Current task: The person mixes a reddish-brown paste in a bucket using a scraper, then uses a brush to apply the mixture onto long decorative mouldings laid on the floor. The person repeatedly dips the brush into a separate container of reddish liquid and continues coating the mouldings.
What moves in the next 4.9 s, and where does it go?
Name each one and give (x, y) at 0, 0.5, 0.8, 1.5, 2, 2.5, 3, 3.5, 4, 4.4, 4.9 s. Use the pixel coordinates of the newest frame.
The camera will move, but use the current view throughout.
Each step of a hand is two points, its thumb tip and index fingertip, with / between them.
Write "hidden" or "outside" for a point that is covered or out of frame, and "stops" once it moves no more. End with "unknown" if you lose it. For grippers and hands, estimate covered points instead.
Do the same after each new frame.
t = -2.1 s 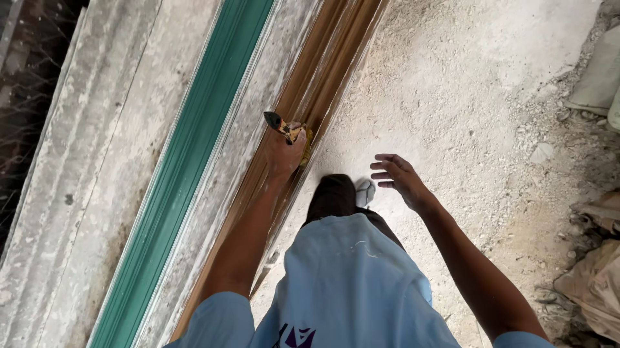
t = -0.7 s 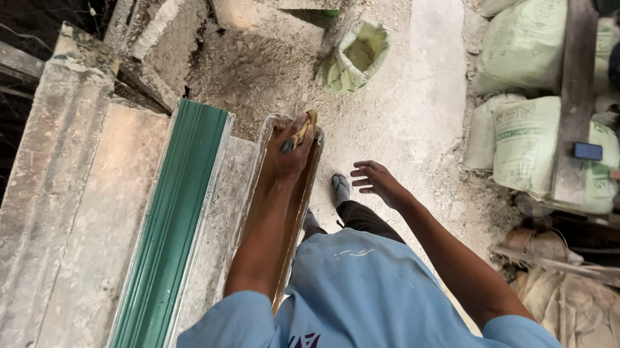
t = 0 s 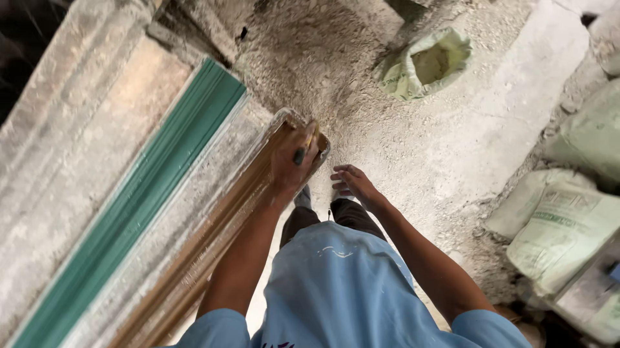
black-tipped paintbrush with yellow sponge: (306, 145) (295, 248) (281, 309) outside outside outside outside outside outside outside outside
left hand: (317, 141)/(315, 123) (297, 241)/(289, 224) (281, 301)/(273, 290) outside outside outside outside outside outside outside outside
right hand: (343, 170)/(335, 168) (341, 214)/(338, 215) (337, 259)/(338, 257) outside outside outside outside outside outside outside outside

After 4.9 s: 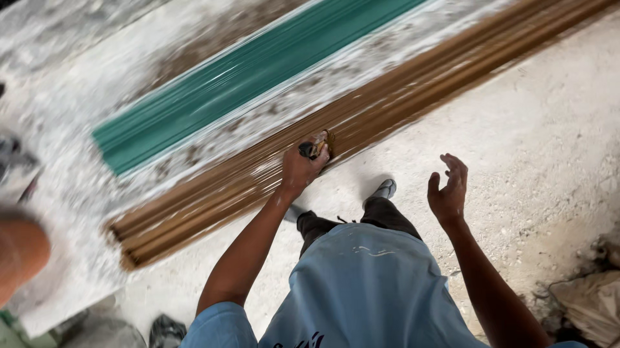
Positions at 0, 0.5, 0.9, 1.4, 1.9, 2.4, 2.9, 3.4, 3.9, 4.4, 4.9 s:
black-tipped paintbrush with yellow sponge: (315, 148) (455, 51) (542, 4) outside outside outside outside outside outside outside outside
left hand: (327, 147)/(317, 138) (470, 51)/(462, 37) (556, 9)/(540, 4) outside outside outside outside outside outside outside outside
right hand: (436, 175)/(443, 158) (516, 148)/(525, 132) (556, 111)/(557, 101) outside outside outside outside outside/(618, 35) outside (617, 46)/(605, 41) (529, 108)/(519, 102)

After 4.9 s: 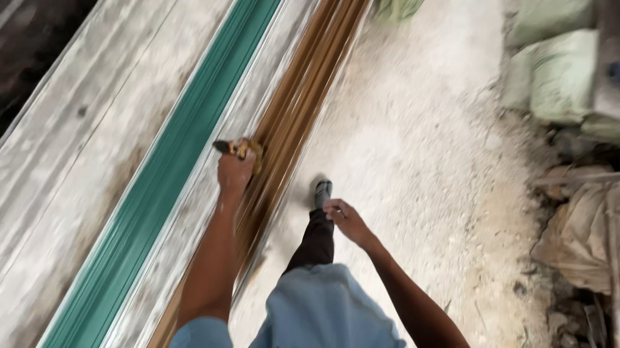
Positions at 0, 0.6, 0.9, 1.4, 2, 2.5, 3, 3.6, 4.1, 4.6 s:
black-tipped paintbrush with yellow sponge: (238, 149) (210, 273) outside outside outside outside outside outside (270, 244) (318, 136)
left hand: (254, 157)/(242, 162) (221, 281)/(210, 276) outside outside outside outside outside outside (273, 248)/(259, 234) (319, 139)/(306, 124)
right hand: (329, 210)/(325, 205) (297, 313)/(292, 295) outside outside outside outside outside outside (352, 302)/(346, 291) (393, 198)/(385, 193)

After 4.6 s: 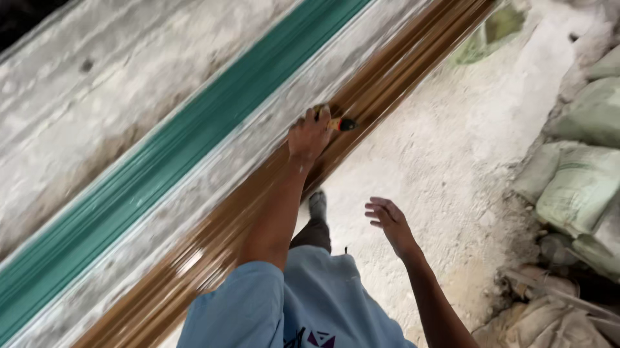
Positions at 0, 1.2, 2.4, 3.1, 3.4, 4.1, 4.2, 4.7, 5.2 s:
black-tipped paintbrush with yellow sponge: (332, 122) (427, 27) (400, 11) (413, 25) (362, 71) (267, 178) (257, 188) (191, 269) outside
left hand: (331, 124)/(325, 105) (424, 29)/(426, 14) (412, 6)/(404, 2) (419, 23)/(408, 26) (374, 70)/(362, 73) (271, 180)/(261, 181) (261, 193)/(251, 191) (200, 273)/(178, 268) outside
right hand: (377, 207)/(372, 199) (455, 83)/(445, 86) (458, 81)/(449, 85) (460, 77)/(450, 81) (437, 95)/(428, 100) (347, 167)/(342, 171) (338, 183)/(334, 186) (248, 289)/(248, 288) (133, 345)/(142, 335)

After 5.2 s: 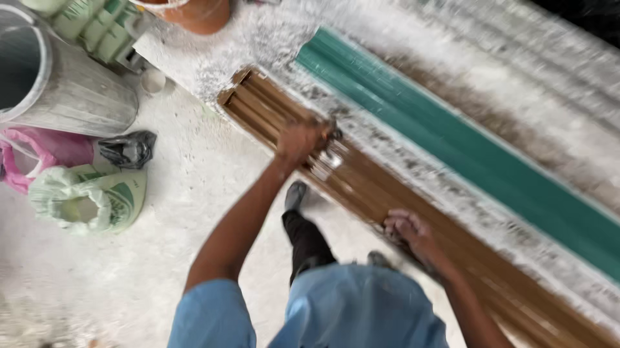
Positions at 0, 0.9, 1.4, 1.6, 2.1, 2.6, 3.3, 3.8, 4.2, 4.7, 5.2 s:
black-tipped paintbrush with yellow sponge: (327, 132) (268, 55) (368, 58) (337, 48) (310, 26) (426, 117) (561, 203) outside outside outside outside
left hand: (326, 144)/(328, 118) (261, 69)/(276, 50) (354, 52)/(360, 57) (338, 47)/(346, 53) (309, 28)/(314, 34) (408, 115)/(416, 110) (543, 204)/(546, 187) outside outside outside outside
right hand: (398, 217)/(388, 210) (368, 169)/(369, 167) (365, 161)/(369, 160) (366, 157)/(370, 157) (362, 187)/(364, 185) (367, 229)/(372, 227) (451, 336)/(453, 329) outside outside outside outside

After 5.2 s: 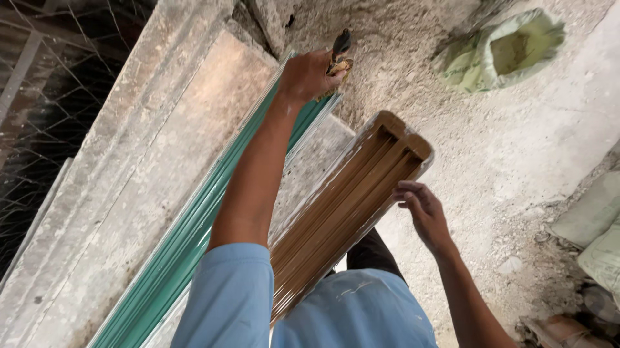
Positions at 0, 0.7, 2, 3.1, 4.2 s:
black-tipped paintbrush with yellow sponge: (338, 61) (254, 144) outside outside outside
left hand: (344, 73)/(335, 67) (262, 146)/(255, 130) outside outside outside
right hand: (407, 194)/(399, 187) (398, 219)/(390, 209) outside outside outside

